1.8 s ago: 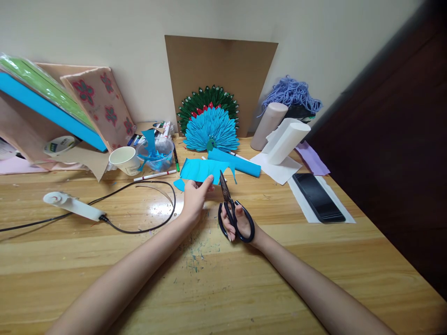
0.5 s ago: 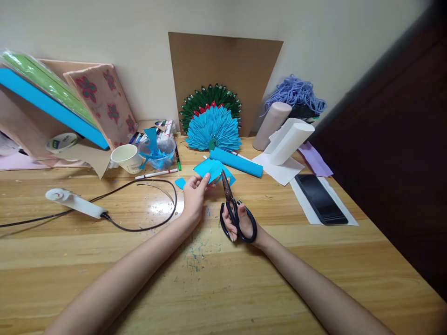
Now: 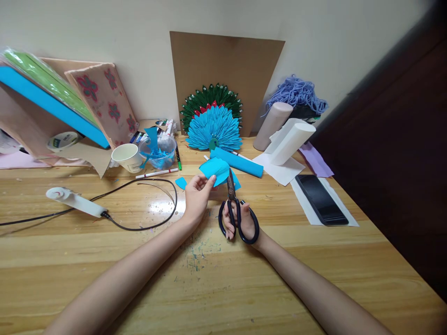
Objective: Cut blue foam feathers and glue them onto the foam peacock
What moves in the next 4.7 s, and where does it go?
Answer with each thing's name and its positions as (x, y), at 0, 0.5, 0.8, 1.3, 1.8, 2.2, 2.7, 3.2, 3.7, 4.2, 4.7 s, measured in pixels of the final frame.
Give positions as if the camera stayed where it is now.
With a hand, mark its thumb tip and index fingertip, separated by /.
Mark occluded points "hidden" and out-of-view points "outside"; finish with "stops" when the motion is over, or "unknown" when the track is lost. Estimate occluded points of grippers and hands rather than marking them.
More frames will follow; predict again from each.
blue foam sheet: (214, 170) (214, 170) (211, 169) (213, 172) (214, 174) (210, 178) (214, 181) (213, 179) (215, 181) (220, 182) (221, 183)
left hand: (218, 176)/(213, 180) (212, 173)/(208, 175) (206, 170)/(203, 172) (206, 171)/(205, 173) (206, 171)/(205, 173) (211, 175)/(210, 187) (214, 180)/(212, 191) (211, 180)/(208, 191) (213, 181)/(209, 193) (215, 183)/(210, 195) (214, 185)/(210, 196)
right hand: (248, 203)/(226, 214) (242, 204)/(226, 215) (239, 207)/(224, 220) (246, 205)/(223, 223) (235, 208)/(223, 223) (240, 208)/(223, 222) (241, 207)/(223, 222) (240, 209)/(223, 223) (237, 209)/(222, 222) (239, 208)/(223, 222) (241, 208)/(223, 222)

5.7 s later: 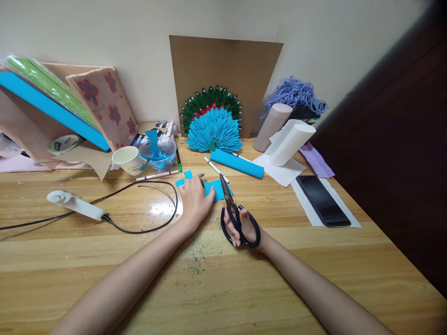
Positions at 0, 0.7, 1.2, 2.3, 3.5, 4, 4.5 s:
black scissors: (234, 215) (258, 196) (257, 194) (254, 192) (236, 214) stops
blue foam sheet: (217, 191) (225, 210) (228, 205) (226, 189) (205, 189) stops
left hand: (211, 188)/(206, 178) (222, 190)/(219, 200) (223, 192)/(221, 186) (226, 188)/(217, 179) (204, 177)/(203, 185) stops
right hand: (238, 208)/(225, 222) (238, 194)/(247, 197) (234, 195)/(241, 195) (238, 194)/(245, 190) (249, 195)/(224, 224) (250, 198)/(228, 226) (244, 203)/(229, 224)

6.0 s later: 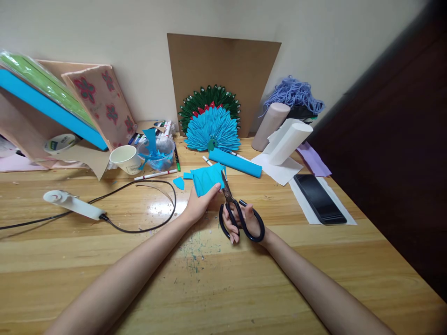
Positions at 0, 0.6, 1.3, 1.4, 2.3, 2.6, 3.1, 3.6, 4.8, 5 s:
left hand: (220, 184)/(215, 193) (219, 181)/(212, 195) (216, 184)/(212, 198) (215, 184)/(211, 198) (216, 182)/(205, 199) (207, 178)/(202, 193) (202, 171)/(200, 186) (206, 175)/(203, 188) (207, 177)/(204, 191) (209, 178)/(205, 193)
right hand: (252, 204)/(225, 218) (238, 204)/(227, 216) (237, 202)/(226, 216) (234, 203)/(227, 216) (241, 201)/(225, 216) (239, 202)/(227, 216) (234, 204)/(226, 220) (243, 202)/(227, 222) stops

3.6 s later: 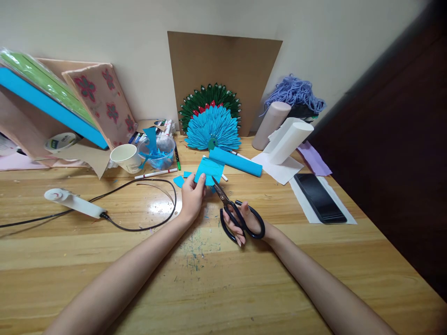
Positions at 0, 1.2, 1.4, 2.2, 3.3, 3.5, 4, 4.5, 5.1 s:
blue foam sheet: (210, 171) (214, 175) (215, 175) (217, 178) (218, 183) (222, 184) (221, 186) (221, 192) (221, 192)
small blue foam feather: hidden hidden hidden hidden (208, 181) (209, 183) (211, 184) (196, 173) (200, 176)
left hand: (206, 174)/(203, 187) (207, 176)/(204, 190) (209, 177)/(205, 191) (213, 179)/(208, 195) (209, 179)/(203, 192) (212, 181)/(205, 193) (213, 182)/(206, 194) (196, 171)/(201, 181) (214, 185)/(212, 168)
right hand: (243, 200)/(227, 221) (244, 202)/(226, 221) (244, 202)/(225, 221) (243, 204)/(225, 220) (239, 206)/(225, 220) (244, 205)/(226, 220) (236, 206)/(224, 219) (238, 205)/(226, 218) (245, 200)/(229, 214)

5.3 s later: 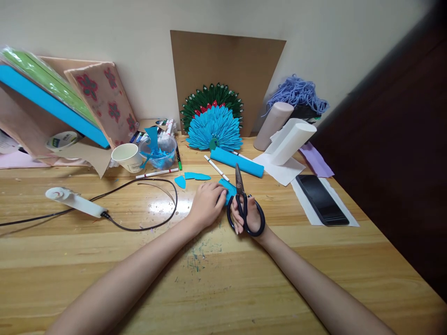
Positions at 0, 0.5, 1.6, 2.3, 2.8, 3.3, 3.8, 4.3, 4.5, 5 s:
black scissors: (242, 203) (248, 199) (232, 212) (232, 215) (233, 213) stops
blue foam sheet: (227, 190) (223, 195) (201, 176) (202, 179) (205, 178) (204, 175) (209, 176) (211, 176) (211, 176) (215, 180)
left hand: (225, 192)/(230, 195) (225, 199)/(222, 186) (209, 173)/(209, 174) (210, 175)/(204, 184) (213, 175)/(207, 185) (214, 176)/(205, 187) (219, 180)/(208, 190) (221, 181)/(211, 190) (220, 181)/(210, 191) (224, 186)/(214, 192)
right hand: (251, 195)/(234, 207) (258, 189)/(241, 202) (252, 198)/(219, 221) (248, 201)/(220, 224) (244, 201)/(224, 223) (239, 204)/(225, 220) (246, 201)/(225, 221) (239, 201)/(225, 218) stops

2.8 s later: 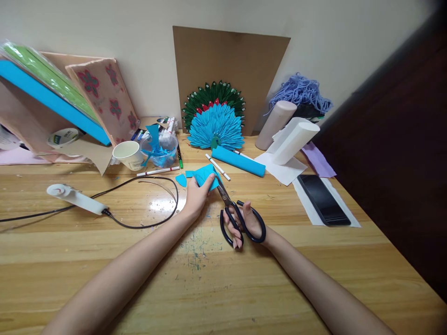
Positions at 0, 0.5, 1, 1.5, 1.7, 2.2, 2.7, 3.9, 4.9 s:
blue foam sheet: (206, 177) (206, 174) (210, 174) (212, 175) (213, 175) (217, 178) (216, 177) (206, 173) (209, 174)
left hand: (214, 173)/(208, 184) (216, 174)/(207, 185) (220, 178)/(209, 189) (222, 180)/(212, 189) (221, 180)/(211, 190) (226, 184)/(215, 191) (222, 183)/(213, 192) (205, 171)/(202, 182) (205, 171)/(202, 180)
right hand: (246, 200)/(225, 221) (240, 202)/(226, 219) (248, 200)/(226, 219) (240, 200)/(226, 217) (241, 201)/(226, 218) (244, 199)/(226, 217) (252, 198)/(227, 215) (238, 204)/(226, 220) (237, 207)/(227, 223)

